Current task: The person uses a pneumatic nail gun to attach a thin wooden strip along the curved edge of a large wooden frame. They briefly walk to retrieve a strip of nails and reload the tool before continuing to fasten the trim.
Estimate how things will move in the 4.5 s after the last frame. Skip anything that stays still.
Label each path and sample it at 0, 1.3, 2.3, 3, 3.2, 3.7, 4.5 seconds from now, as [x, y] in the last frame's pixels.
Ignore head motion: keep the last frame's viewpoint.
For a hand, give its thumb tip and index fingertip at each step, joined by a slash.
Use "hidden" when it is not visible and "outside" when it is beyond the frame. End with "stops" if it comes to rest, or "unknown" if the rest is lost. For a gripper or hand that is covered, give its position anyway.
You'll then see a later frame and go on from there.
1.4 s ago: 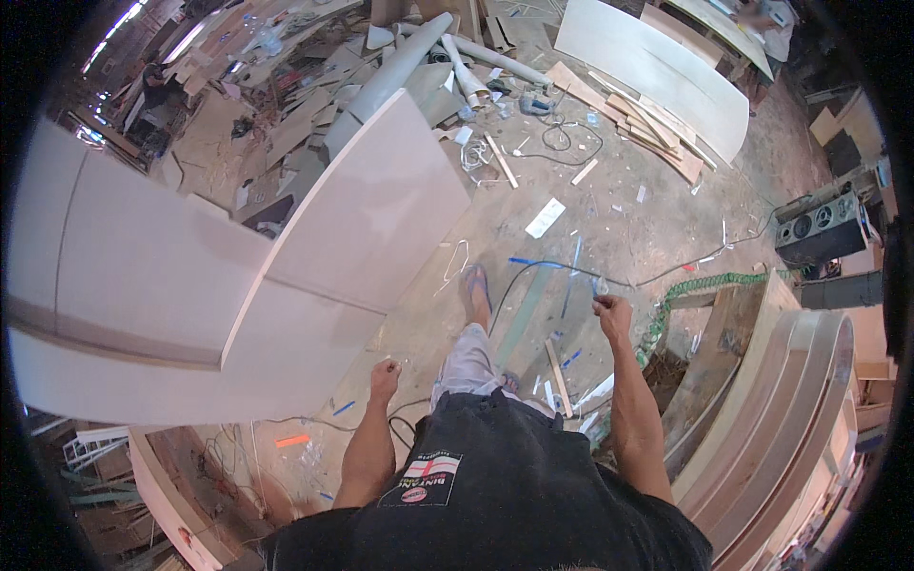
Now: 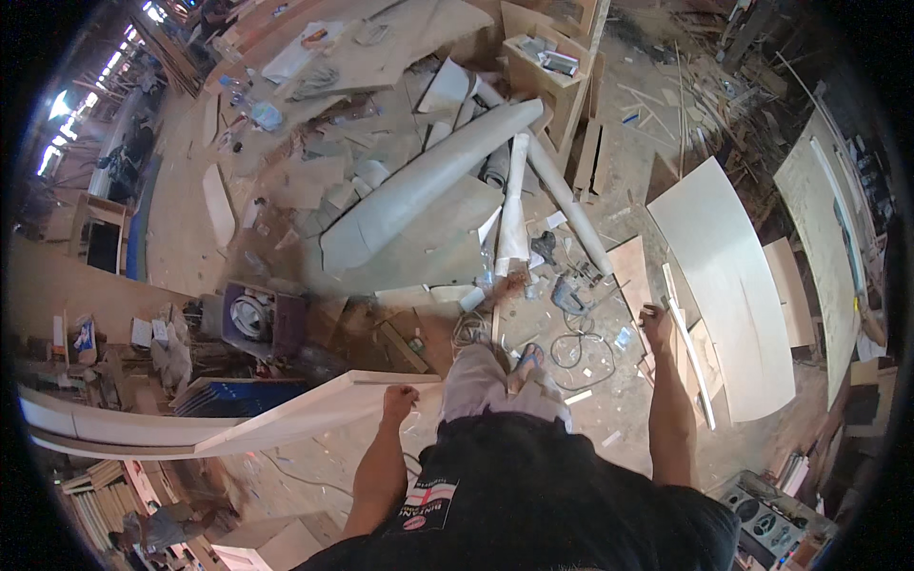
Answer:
left hand: [415, 391]/[416, 395] [481, 367]/[482, 380] [476, 361]/[472, 379] [488, 347]/[479, 365] [487, 354]/[482, 371] [486, 358]/[487, 375] [491, 362]/[496, 377]
right hand: [643, 310]/[646, 305] [582, 80]/[584, 79] [578, 89]/[580, 87] [573, 87]/[573, 86] [573, 86]/[574, 88] [574, 82]/[574, 82] [583, 83]/[581, 76]

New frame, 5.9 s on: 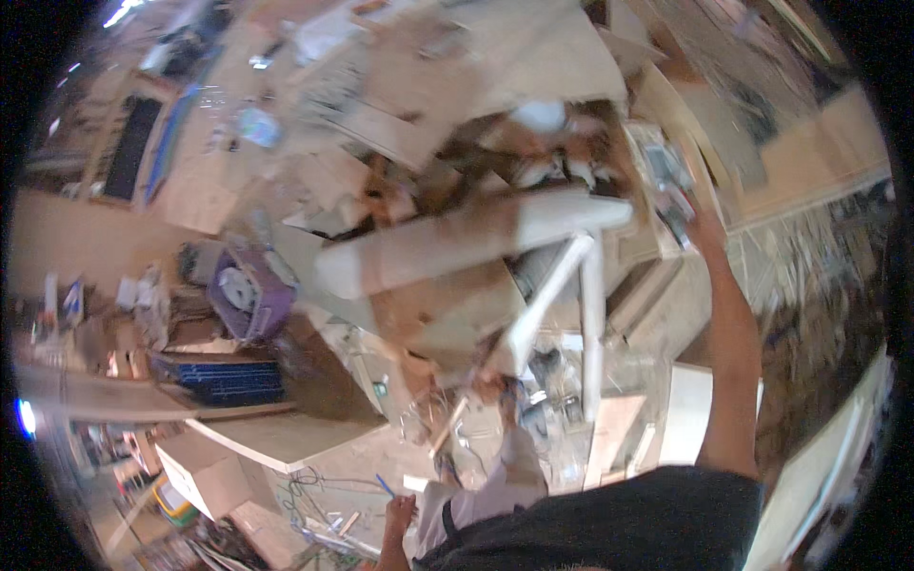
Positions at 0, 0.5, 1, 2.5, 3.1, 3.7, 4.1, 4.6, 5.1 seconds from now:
strip of nails: hidden [608, 277] [391, 511] [264, 560] [226, 554] outside outside outside outside
left hand: [413, 495]/[414, 504] [424, 458]/[421, 468] [381, 519]/[392, 512] [262, 559]/[265, 557] [228, 555]/[226, 552] outside outside outside outside
right hand: [688, 219]/[692, 208] [615, 305]/[612, 305] [394, 512]/[401, 505] [246, 518]/[246, 516] [237, 492]/[241, 489] [224, 540]/[227, 537] [239, 541]/[241, 538] outside outside

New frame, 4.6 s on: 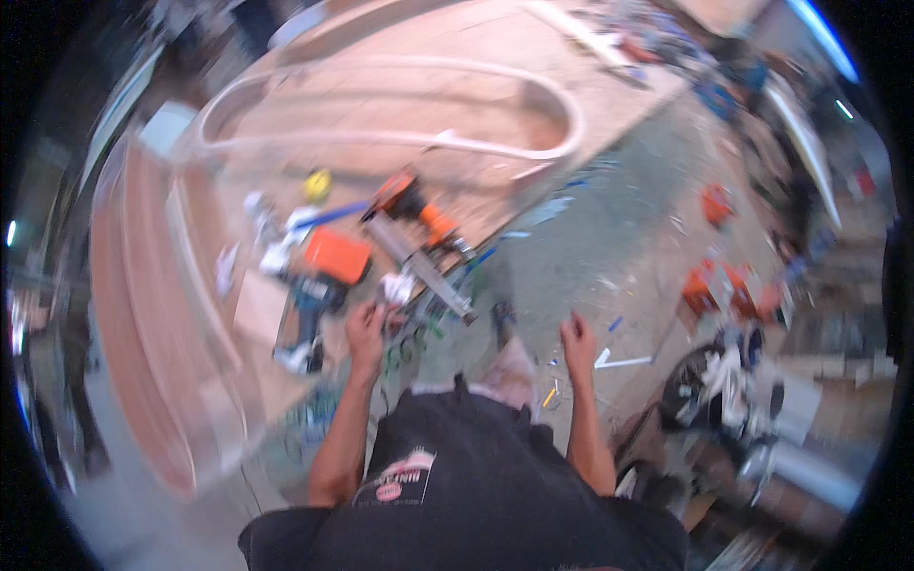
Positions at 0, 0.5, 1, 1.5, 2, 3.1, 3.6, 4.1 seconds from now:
orange pneumatic nail gun: [414, 221] [397, 222] [423, 188] [509, 174] [553, 185] [540, 190] stops
strip of nails: [380, 300] [383, 383] [374, 284] [450, 212] [497, 216] hidden hidden hidden
left hand: [377, 311]/[382, 306] [382, 379]/[381, 375] [379, 295]/[371, 292] [455, 207]/[449, 208] [503, 208]/[497, 214] [488, 210]/[482, 221] [486, 214]/[481, 224] [497, 202]/[493, 216]
right hand: [557, 327]/[566, 315] [417, 226]/[413, 208] [442, 203]/[437, 181] [507, 212]/[506, 204] [542, 220]/[544, 205] [531, 226]/[534, 208] [529, 225]/[530, 207] [536, 220]/[542, 200]

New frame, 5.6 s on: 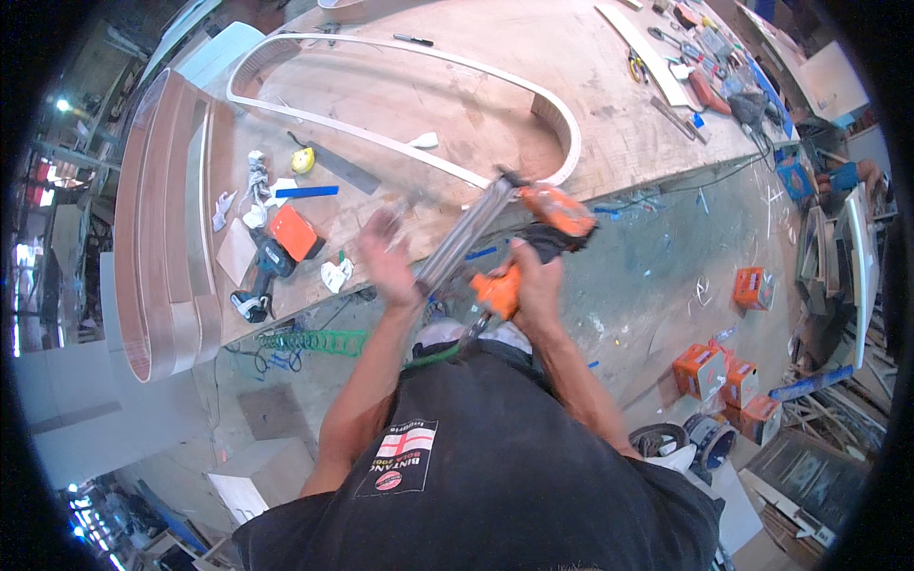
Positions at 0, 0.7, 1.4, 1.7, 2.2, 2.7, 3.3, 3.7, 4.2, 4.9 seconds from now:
orange pneumatic nail gun: [521, 236] [700, 354] [620, 330] [622, 310] [601, 249] [562, 202] [559, 201] [580, 223] [598, 267] [605, 266]
thin oval wooden frame: [411, 103] [417, 106] [422, 123] [429, 119] [427, 120] [422, 117] [420, 122] [423, 116] [429, 118] [433, 118]
left hand: [351, 238]/[387, 211] [520, 199]/[517, 180] [487, 220]/[493, 197] [488, 213]/[495, 195] [494, 211]/[500, 194] [502, 212]/[507, 195] [504, 211]/[505, 197] [502, 212]/[503, 197] [536, 210]/[526, 198] [482, 205]/[482, 183]
right hand: [518, 241]/[525, 239] [690, 352]/[707, 343] [621, 323]/[636, 321] [616, 304]/[628, 298] [590, 247]/[600, 241] [550, 197]/[561, 199] [545, 200]/[560, 196] [569, 217]/[585, 218] [593, 259]/[599, 262] [600, 257]/[602, 263]

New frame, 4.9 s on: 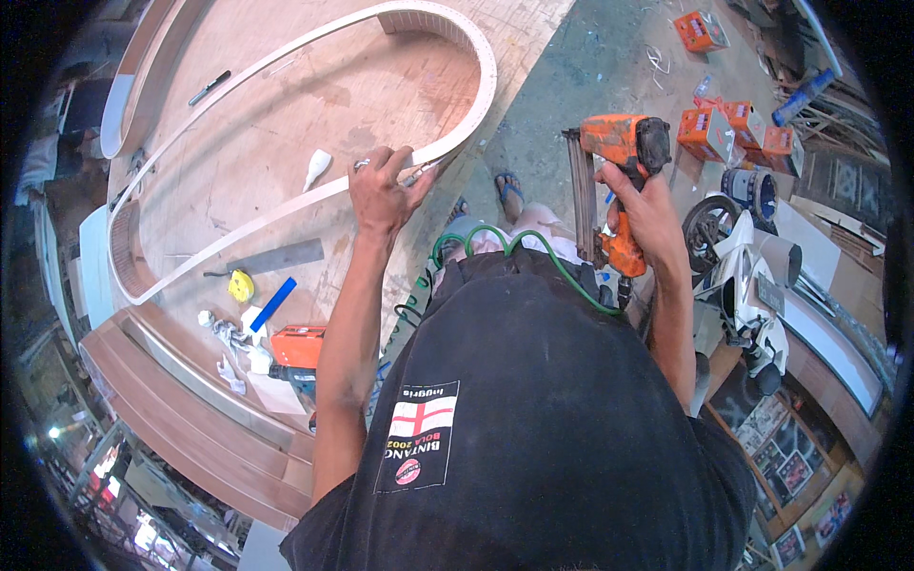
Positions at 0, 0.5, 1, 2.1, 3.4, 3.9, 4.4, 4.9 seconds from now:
orange pneumatic nail gun: [614, 164] [571, 143] [521, 128] [518, 128] [512, 132] [512, 133] [502, 140] [528, 152]
thin oval wooden frame: [300, 131] [294, 140] [291, 146] stops
left hand: [430, 175]/[410, 153] [436, 170]/[417, 156] [442, 167]/[423, 155] stops
right hand: [607, 163]/[605, 157] [557, 150]/[562, 136] [501, 140]/[509, 120] [500, 136]/[512, 120] [494, 147]/[504, 122] [492, 147]/[506, 126] [481, 157]/[494, 127] [513, 166]/[523, 138]

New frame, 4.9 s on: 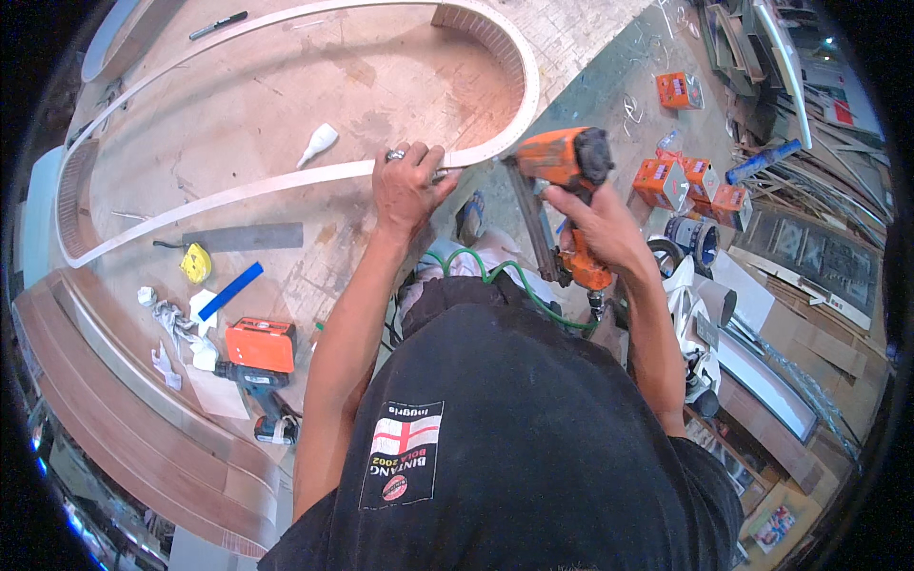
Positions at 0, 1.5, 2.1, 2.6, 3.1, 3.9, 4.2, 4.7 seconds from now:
orange pneumatic nail gun: [560, 180] [643, 284] [615, 273] [597, 258] [575, 219] [544, 184] [537, 179] [533, 173]
thin oval wooden frame: [293, 108] [300, 101] [300, 116] [297, 116] [296, 122] [292, 127] stops
left hand: [455, 173]/[438, 161] [412, 175]/[395, 143] [425, 172]/[411, 151] [425, 175]/[419, 154] [427, 171]/[418, 155] [457, 176]/[417, 165] [475, 169]/[419, 154] [479, 170]/[422, 154]
right hand: [549, 190]/[552, 165] [660, 275]/[651, 263] [621, 265]/[615, 254] [597, 250]/[593, 240] [576, 214]/[568, 208] [536, 180]/[534, 181] [526, 178]/[530, 173] [518, 170]/[528, 171]

